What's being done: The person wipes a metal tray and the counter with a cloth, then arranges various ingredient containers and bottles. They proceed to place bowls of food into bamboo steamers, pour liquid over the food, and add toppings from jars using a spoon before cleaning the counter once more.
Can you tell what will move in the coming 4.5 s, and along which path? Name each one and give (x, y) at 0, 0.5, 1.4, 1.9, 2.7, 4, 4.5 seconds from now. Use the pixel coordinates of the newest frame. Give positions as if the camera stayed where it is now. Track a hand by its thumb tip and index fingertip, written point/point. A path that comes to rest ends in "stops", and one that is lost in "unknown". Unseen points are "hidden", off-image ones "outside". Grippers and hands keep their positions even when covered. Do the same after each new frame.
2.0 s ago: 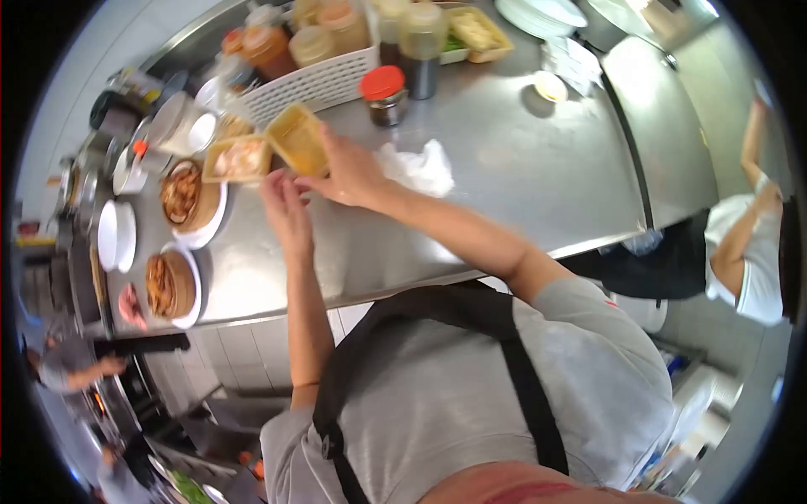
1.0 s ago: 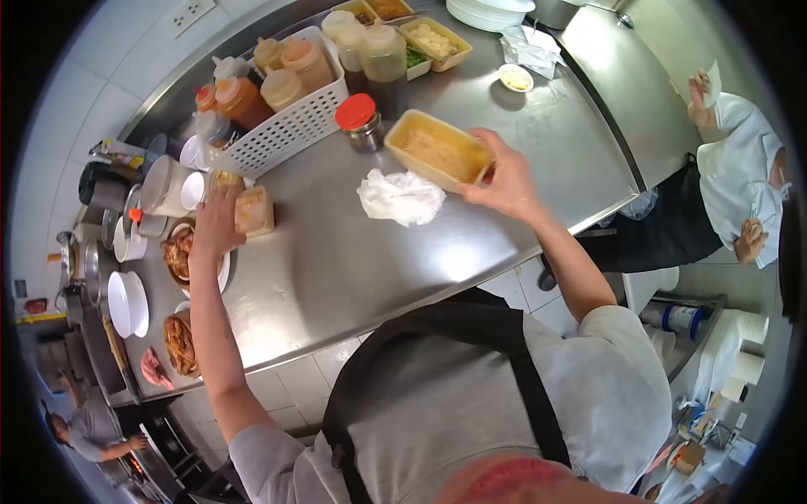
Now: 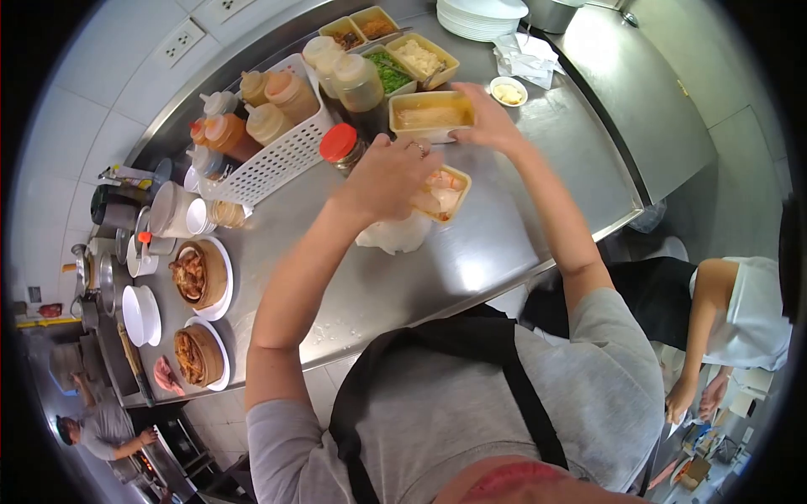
yellow tub of pale shredded ingredient: (430, 115) (474, 119) (474, 120) (474, 120) (458, 103) (417, 60) (417, 60)
yellow tub of shrimp: (438, 192) (445, 166) (417, 146) (417, 146) (424, 149) (429, 119) (440, 113)
yellow tub of chopped garlic with spoon: (421, 59) (421, 59) (422, 58) (451, 50) stops
left hand: (405, 193)/(433, 160) (427, 155)/(443, 135) (313, 135)/(306, 125) (360, 103)/(314, 57) (439, 196)/(440, 171) (423, 155)/(401, 125) (424, 143)/(413, 129)
right hand: (458, 124)/(458, 81) (490, 140)/(498, 92) (461, 55)/(461, 59) (462, 40)/(471, 39) (465, 133)/(492, 97) (486, 49)/(482, 45) (483, 53)/(483, 49)

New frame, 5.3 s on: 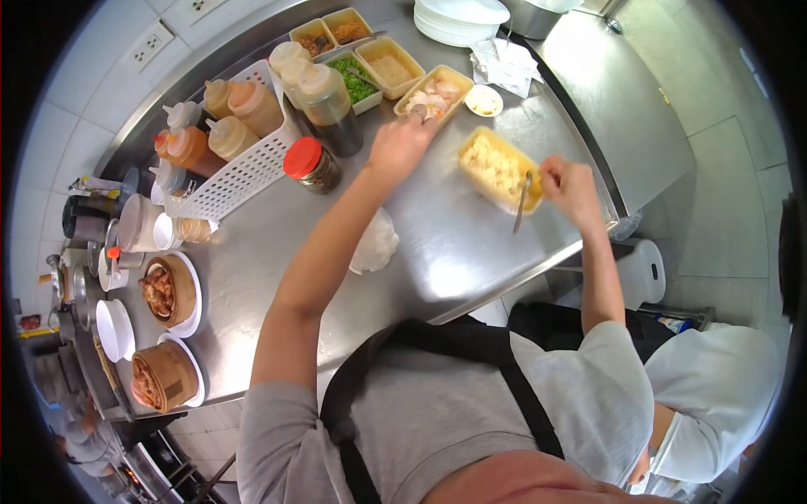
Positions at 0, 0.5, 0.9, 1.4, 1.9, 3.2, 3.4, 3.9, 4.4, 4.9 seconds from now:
yellow tub of shrimp: (434, 97) (439, 60) (420, 55) (420, 55) (420, 55) (420, 55) (420, 55) hidden hidden hidden
yellow tub of chopped garlic with spoon: (501, 170) (453, 199) (451, 200) (451, 200) (451, 200) (419, 108) (389, 137) (397, 129) stops
crumpled white cloth: (375, 242) (375, 242) (375, 242) (375, 242) (375, 242) (312, 199) (304, 213) (299, 219) stops
bamboo steamer of chicken feet on white plate: (169, 291) (169, 291) (169, 291) (169, 291) (169, 291) (169, 291) (169, 291) (169, 291) (168, 295) (189, 314)
left hand: (421, 129)/(422, 128) (466, 81)/(467, 80) (164, 35)/(165, 37) (149, 123)/(175, 132) (152, 123)/(178, 127) (323, 228)/(318, 215) (304, 265)/(279, 236) (195, 400)/(193, 400) (188, 401)/(182, 398) (180, 325)/(176, 314)
right hand: (552, 171)/(549, 169) (501, 188)/(495, 182) (512, 117)/(507, 113) (462, 85)/(463, 82) (445, 80)/(449, 77) (442, 81)/(446, 81) (366, 137)/(372, 126) (225, 267)/(218, 255) (195, 280)/(194, 265) (230, 292)/(228, 270)

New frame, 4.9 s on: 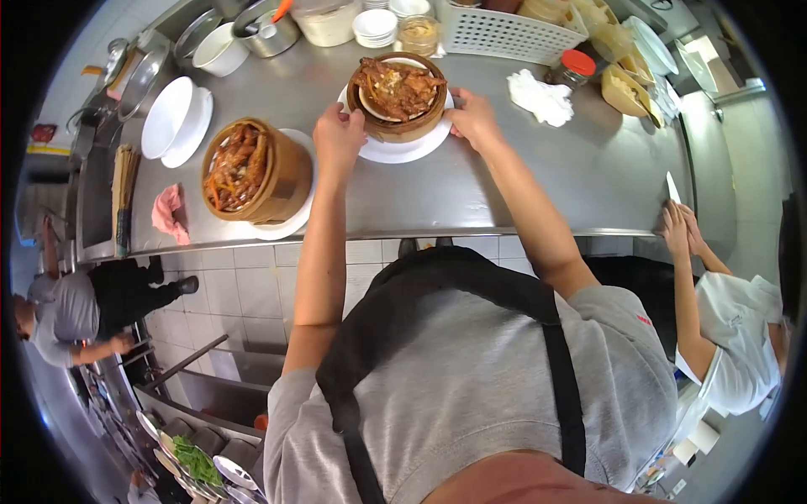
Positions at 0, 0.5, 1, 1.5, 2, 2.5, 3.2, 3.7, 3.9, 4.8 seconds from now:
bamboo steamer of chicken feet on white plate: (397, 100) (423, 111) stops
bamboo steamer of chicken feet with carrot strips: (243, 170) (243, 170) (243, 170) (243, 170) (243, 170) (242, 167) (499, 139) (536, 150) stops
tall squeeze bottle of dark sauce: (607, 49) (607, 49) (601, 55) (630, 52) (622, 129) (612, 153) (608, 137) (610, 165) (611, 167) (593, 129)
left hand: (358, 109)/(346, 101) (391, 113)/(376, 118) (364, 185)/(358, 181) (183, 170)/(188, 168) (202, 150)/(204, 155) (198, 150)/(203, 150) (453, 101)/(444, 100) (507, 121)/(494, 122) (494, 144)/(482, 151) (384, 152)/(379, 142)
right hand: (444, 112)/(444, 94) (473, 123)/(478, 102) (593, 47)/(612, 45) (634, 43)/(646, 35) (643, 131)/(636, 96) (614, 156)/(625, 128) (597, 138)/(612, 111) (617, 183)/(618, 140) (621, 185)/(618, 143) (595, 151)/(594, 96)

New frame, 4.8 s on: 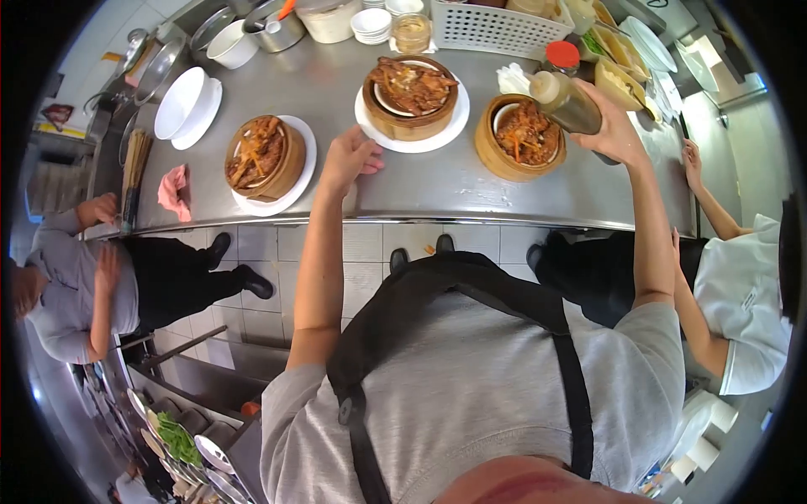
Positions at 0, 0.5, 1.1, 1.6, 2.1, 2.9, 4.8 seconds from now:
tall squeeze bottle of dark sauce: (574, 110) (492, 63) (465, 41) (326, 63) (293, 76) outside hidden
left hand: (370, 135)/(368, 127) (232, 210)/(226, 207) (242, 212)/(233, 206) (265, 200)/(251, 202) (266, 200)/(252, 202) (244, 204)/(247, 201) unknown
right hand: (578, 132)/(574, 77) (511, 76)/(482, 35) (484, 61)/(450, 16) (352, 63)/(300, 46) (319, 66)/(271, 62) unknown

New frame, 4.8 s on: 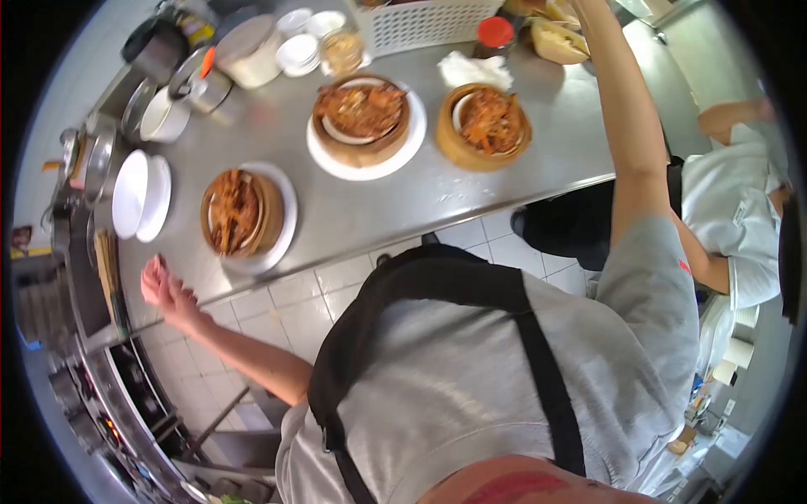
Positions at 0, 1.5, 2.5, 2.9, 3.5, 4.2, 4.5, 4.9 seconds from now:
bamboo steamer of chicken feet on white plate: (245, 214) (255, 179) stops
squeeze bottle of reddish-brown oil: hidden (545, 124) (363, 27) outside hidden hidden hidden hidden
red jar lid: (496, 31) (496, 31) (496, 31) (496, 31) (471, 35) (448, 40) (429, 63) (426, 64)

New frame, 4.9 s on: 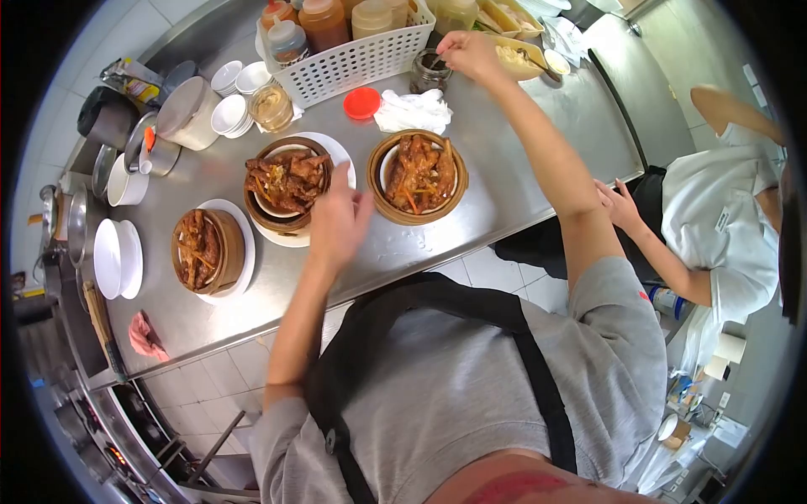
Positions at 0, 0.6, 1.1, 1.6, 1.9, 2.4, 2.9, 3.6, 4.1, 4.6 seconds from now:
small metal spoon: (436, 60) (419, 63) (420, 59) (425, 56) (360, 56) (279, 160) (294, 149) (446, 168) (401, 74) (414, 58)
left hand: (367, 192)/(348, 161) (388, 221)/(363, 186) (390, 234)/(375, 201) (365, 250)/(356, 221) (338, 261)/(328, 234) (292, 262)/(272, 239) (321, 259)/(311, 234) (391, 244)/(378, 206) (363, 247)/(363, 218) (328, 252)/(332, 227)
right hand: (446, 52)/(439, 49) (427, 47)/(420, 45) (440, 41)/(438, 44) (451, 37)/(447, 33) (399, 39)/(394, 40) (295, 139)/(290, 134) (331, 126)/(325, 119) (475, 196)/(466, 192) (412, 60)/(406, 53) (419, 40)/(416, 37)

